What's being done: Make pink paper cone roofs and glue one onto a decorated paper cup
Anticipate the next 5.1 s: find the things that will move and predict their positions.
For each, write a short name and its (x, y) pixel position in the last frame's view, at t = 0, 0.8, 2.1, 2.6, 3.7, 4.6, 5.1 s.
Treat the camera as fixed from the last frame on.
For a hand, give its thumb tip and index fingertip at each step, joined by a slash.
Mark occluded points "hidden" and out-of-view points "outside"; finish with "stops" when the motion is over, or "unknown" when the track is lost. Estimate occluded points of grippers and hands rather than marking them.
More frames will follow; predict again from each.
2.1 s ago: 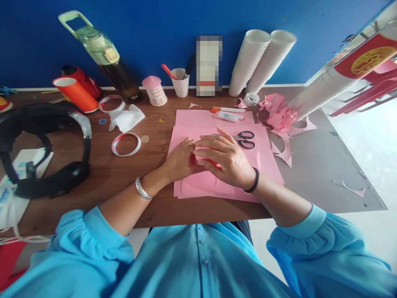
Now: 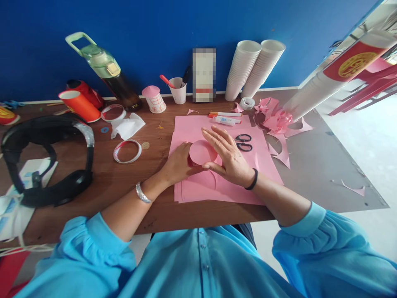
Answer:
decorated paper cup with pink cone roof: (202, 154) (203, 153) (207, 155) (210, 154) (205, 155) (209, 155) (213, 157)
left hand: (212, 166)/(203, 149) (213, 157)/(210, 119) (225, 160)/(229, 142) (218, 176)/(224, 133) (216, 162)/(214, 132) (214, 169)/(211, 142) (216, 168)/(215, 142)
right hand: (202, 166)/(200, 132) (227, 135)/(224, 121) (229, 135)/(226, 121) (211, 183)/(208, 129) unknown

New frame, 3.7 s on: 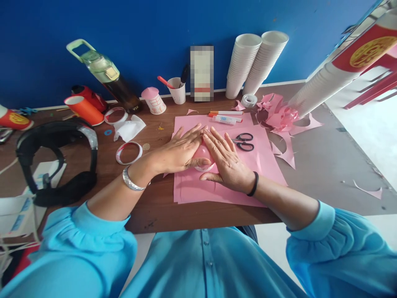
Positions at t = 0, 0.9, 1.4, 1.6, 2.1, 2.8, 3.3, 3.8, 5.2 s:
decorated paper cup with pink cone roof: (203, 156) (207, 156) (212, 158) (211, 158) (201, 149) (203, 150) (200, 150) (198, 148) (207, 167)
left hand: (213, 163)/(213, 132) (213, 170)/(211, 143) (216, 169)/(215, 143) (216, 167)/(216, 145) (211, 161)/(199, 138) (211, 161)/(202, 136) (214, 165)/(205, 141) (210, 161)/(204, 145) (211, 181)/(218, 155)

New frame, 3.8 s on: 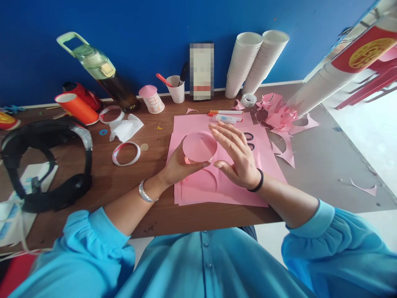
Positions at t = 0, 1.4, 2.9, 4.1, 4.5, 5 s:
decorated paper cup with pink cone roof: (199, 148) (210, 168) (222, 166) (212, 166) stops
left hand: (212, 162)/(206, 145) (212, 181)/(219, 155) (232, 165)/(238, 160) (203, 192)/(198, 138) (200, 184)/(197, 143) (215, 179)/(210, 153)
right hand: (213, 169)/(209, 130) (199, 175)/(192, 165) (239, 150)/(230, 118) (202, 175)/(194, 146) (200, 180)/(194, 148) (208, 181)/(202, 138)

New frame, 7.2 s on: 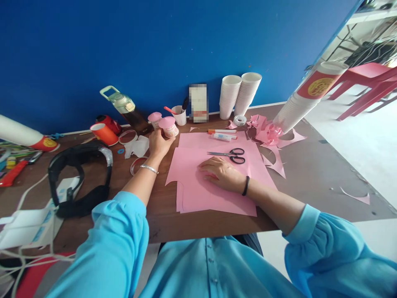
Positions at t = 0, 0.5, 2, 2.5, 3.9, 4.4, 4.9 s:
decorated paper cup with pink cone roof: (168, 127) (168, 127) (168, 127) (168, 127) (168, 127) (160, 128) (161, 129)
left hand: (173, 138)/(166, 133) (184, 158)/(185, 158) (193, 163)/(195, 164) (190, 166)/(193, 165) (174, 136)/(162, 132) (168, 135)/(160, 131) unknown
right hand: (206, 174)/(199, 175) (205, 174)/(199, 174) (218, 153)/(215, 152) (217, 155)/(215, 153) (221, 157)/(217, 154) stops

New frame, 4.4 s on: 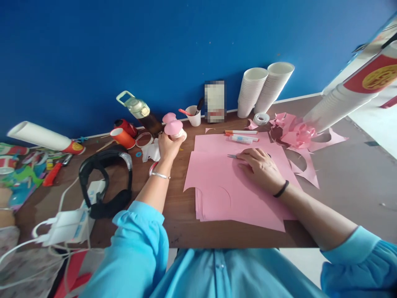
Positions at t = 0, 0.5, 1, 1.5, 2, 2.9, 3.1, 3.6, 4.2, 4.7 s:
plain white paper cup: hidden hidden hidden hidden hidden hidden hidden hidden (249, 77) (253, 54)
right hand: (242, 162)/(236, 157) (243, 162)/(236, 157) (243, 162)/(236, 158) (243, 162)/(235, 158) (242, 162)/(236, 157) (240, 163)/(234, 158) (246, 146)/(239, 143) unknown

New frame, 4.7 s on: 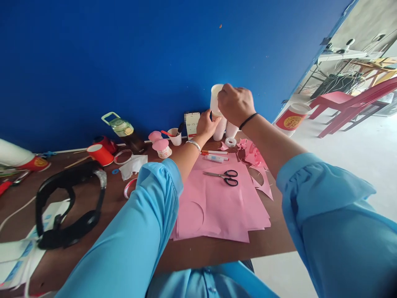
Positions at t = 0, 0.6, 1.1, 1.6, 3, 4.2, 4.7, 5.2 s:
plain white paper cup: (217, 99) (202, 163) (197, 159) stops
thin red and white tape roll: (131, 189) (131, 189) (131, 189) (131, 189) (177, 182) (180, 186) stops
black-handled scissors: (224, 176) (224, 176) (224, 176) (224, 176) (223, 181) (216, 239) (216, 239) (211, 227)
left hand: (219, 118)/(214, 110) (166, 172)/(164, 166) (141, 197)/(141, 195) (165, 204)/(165, 196) (176, 192)/(176, 193) (164, 205)/(162, 211) (173, 195)/(174, 191) (176, 195)/(175, 197)
right hand: (222, 96)/(219, 102) (213, 165)/(213, 166) (210, 162)/(210, 164) (215, 180)/(214, 178) (232, 182)/(227, 182) (227, 233)/(227, 239) (228, 229)/(229, 240) (213, 220)/(216, 221)

